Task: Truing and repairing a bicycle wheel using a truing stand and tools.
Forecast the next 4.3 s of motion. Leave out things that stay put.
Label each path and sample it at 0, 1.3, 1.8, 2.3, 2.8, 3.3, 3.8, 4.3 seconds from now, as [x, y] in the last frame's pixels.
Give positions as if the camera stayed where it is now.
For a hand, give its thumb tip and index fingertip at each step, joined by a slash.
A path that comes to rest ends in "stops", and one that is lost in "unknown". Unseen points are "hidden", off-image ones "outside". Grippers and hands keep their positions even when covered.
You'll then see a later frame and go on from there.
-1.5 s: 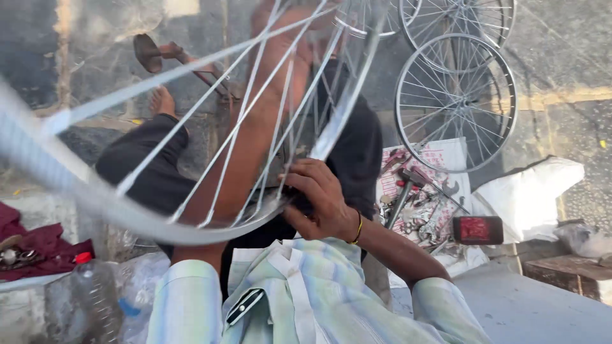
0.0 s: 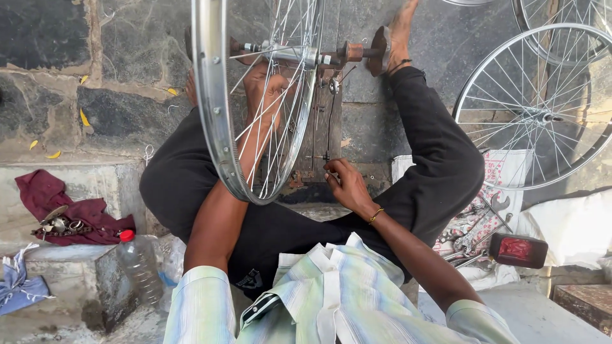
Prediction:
rusty truing stand with screw knobs and wooden base: [311, 110] [311, 110] [311, 110] [311, 110] [304, 107] [302, 106] [299, 105] [295, 110]
left hand: [286, 84]/[276, 90] [295, 82]/[301, 88] [288, 77]/[289, 80] [284, 77]/[283, 88] [296, 76]/[288, 69] [275, 61]/[282, 72] [277, 58]/[288, 69] [267, 62]/[269, 60]
right hand: [327, 175]/[326, 168] [363, 118]/[363, 109] [360, 122]/[360, 112] [390, 75]/[392, 66] [385, 68]/[369, 66] [393, 77]/[376, 75] [394, 60]/[375, 38] [387, 79]/[370, 72]

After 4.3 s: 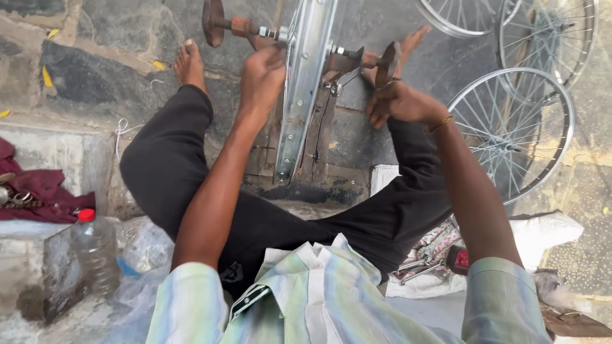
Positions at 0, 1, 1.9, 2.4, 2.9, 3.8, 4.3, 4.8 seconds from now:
silver spoked bicycle wheel: [308, 46] [352, 48] stops
rusty truing stand with screw knobs and wooden base: [311, 107] [327, 119] [333, 118] [318, 110] [330, 114] [337, 120] [326, 120] [327, 118]
left hand: [279, 57]/[280, 56] outside/[264, 5] outside outside outside [311, 34]/[310, 3] [272, 0]/outside [275, 11]/[260, 24]
right hand: [389, 90]/[373, 81] [398, 117]/[417, 89] [401, 95]/[408, 95] [368, 81]/[382, 75] [392, 87]/[401, 78] [396, 90]/[401, 79] [387, 101]/[405, 88] [387, 99]/[402, 89]

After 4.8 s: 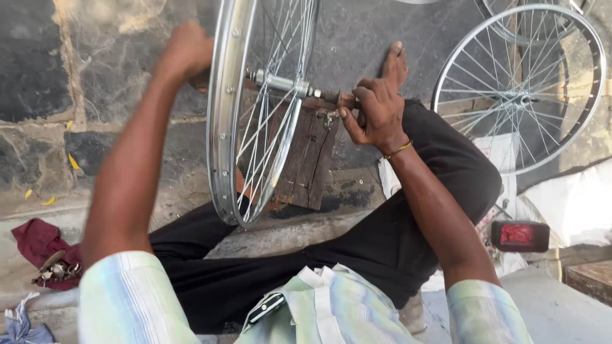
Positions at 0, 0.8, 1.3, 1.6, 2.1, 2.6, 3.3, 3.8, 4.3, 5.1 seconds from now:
left hand: [223, 54]/[213, 72] [196, 15]/[200, 38] [185, 15]/[194, 30] [201, 42]/[206, 61] [205, 39]/[202, 54] [217, 43]/[208, 47] [213, 30]/[212, 53] [218, 40]/[209, 41] [212, 28]/[209, 44] [238, 54]/[228, 47]
right hand: [342, 110]/[354, 97] [346, 109]/[357, 99] [343, 101]/[354, 96] [343, 102]/[355, 94] [342, 102]/[353, 94] [346, 102]/[354, 93] [347, 102]/[359, 95] stops

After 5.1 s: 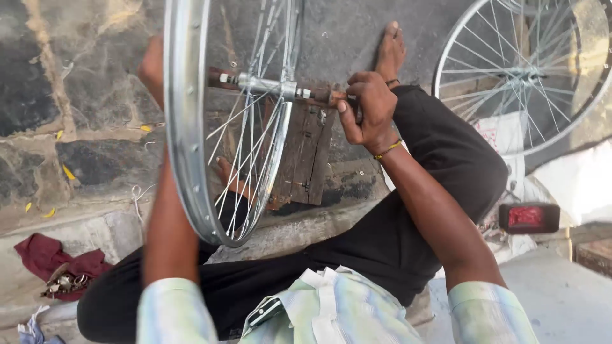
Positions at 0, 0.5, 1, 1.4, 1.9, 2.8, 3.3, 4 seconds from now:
silver spoked bicycle wheel: [253, 85] [249, 85] [256, 87] [255, 95] [261, 122] [291, 111] [236, 155] [394, 172]
left hand: [221, 54]/[209, 47] [244, 236]/[231, 213] [252, 222]/[240, 213] [241, 228]/[228, 225] [187, 77]/[151, 89] [351, 95]/[324, 81] [322, 72]/[322, 52] [433, 166]/[488, 157]
right hand: [341, 99]/[350, 92] [332, 100]/[341, 90] [335, 97]/[345, 87] [334, 98]/[342, 90] [332, 95]/[342, 88] [417, 121]/[455, 95] [433, 191]/[440, 191] [423, 199]/[428, 210]

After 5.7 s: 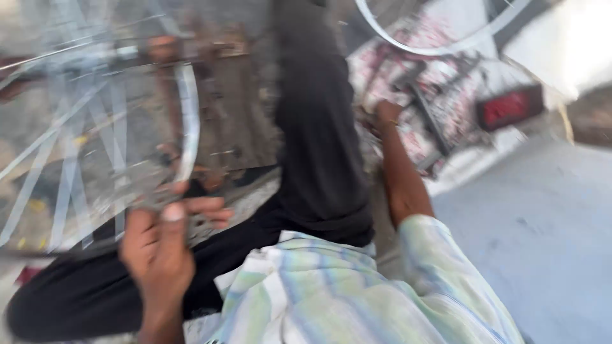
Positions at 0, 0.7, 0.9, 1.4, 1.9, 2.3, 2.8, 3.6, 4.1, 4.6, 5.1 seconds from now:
flat multi-hole spanner: [158, 196] outside [16, 192] [36, 214] [69, 126] hidden hidden [46, 65] [35, 76] [39, 70] [57, 83]
small open-ended wrench: hidden [341, 93] [216, 153] [92, 188] [21, 183] [37, 183] outside [26, 142] [44, 122] [27, 129] [7, 136]
left hand: [170, 206]/[178, 187] outside [43, 176]/[42, 177] [80, 216]/[40, 206] [81, 135]/[73, 124] [20, 68]/[44, 93] [59, 126]/[65, 136] [23, 75]/[37, 77] [29, 85]/[30, 70] [17, 69]/[33, 78] [62, 92]/[63, 80]
right hand: [376, 100]/[379, 104] [415, 44]/[409, 48] [311, 63]/[313, 66] [250, 104]/[253, 106] [234, 110]/[241, 109] [244, 113]/[245, 113] [252, 127]/[243, 127] [180, 83]/[167, 84] [186, 81]/[172, 80] [182, 82]/[170, 87] [169, 84]/[170, 93]

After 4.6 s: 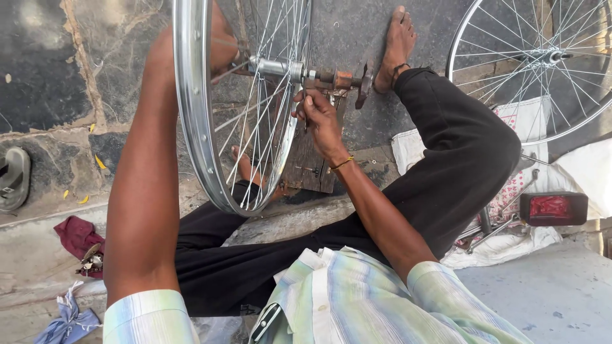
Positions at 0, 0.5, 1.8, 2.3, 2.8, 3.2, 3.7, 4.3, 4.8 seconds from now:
silver spoked bicycle wheel: [266, 67] [266, 67] [266, 67] [247, 100] [231, 79] [233, 76] [231, 108] stops
flat multi-hole spanner: [239, 55] [236, 67] [380, 159] [327, 139] [308, 132] stops
small open-ended wrench: [305, 100] [313, 102] [394, 258] [329, 141] [322, 139] [316, 137] stops
round metal spoke key: hidden hidden hidden hidden hidden hidden [328, 162] [316, 196] [311, 195]
left hand: [223, 49]/[227, 59] [235, 75]/[234, 66] [337, 189]/[328, 169] [239, 149]/[202, 142] [148, 150]/[139, 116] [250, 46]/[235, 59] [229, 191]/[220, 181] [301, 189]/[318, 182] [296, 187]/[312, 181]
right hand: [307, 97]/[296, 97] [304, 96]/[295, 102] [357, 169]/[320, 139] [335, 145]/[340, 152] [299, 149]/[288, 136] [309, 170]/[302, 163] [328, 164]/[333, 166] [320, 206]/[317, 195] [314, 207]/[312, 193]

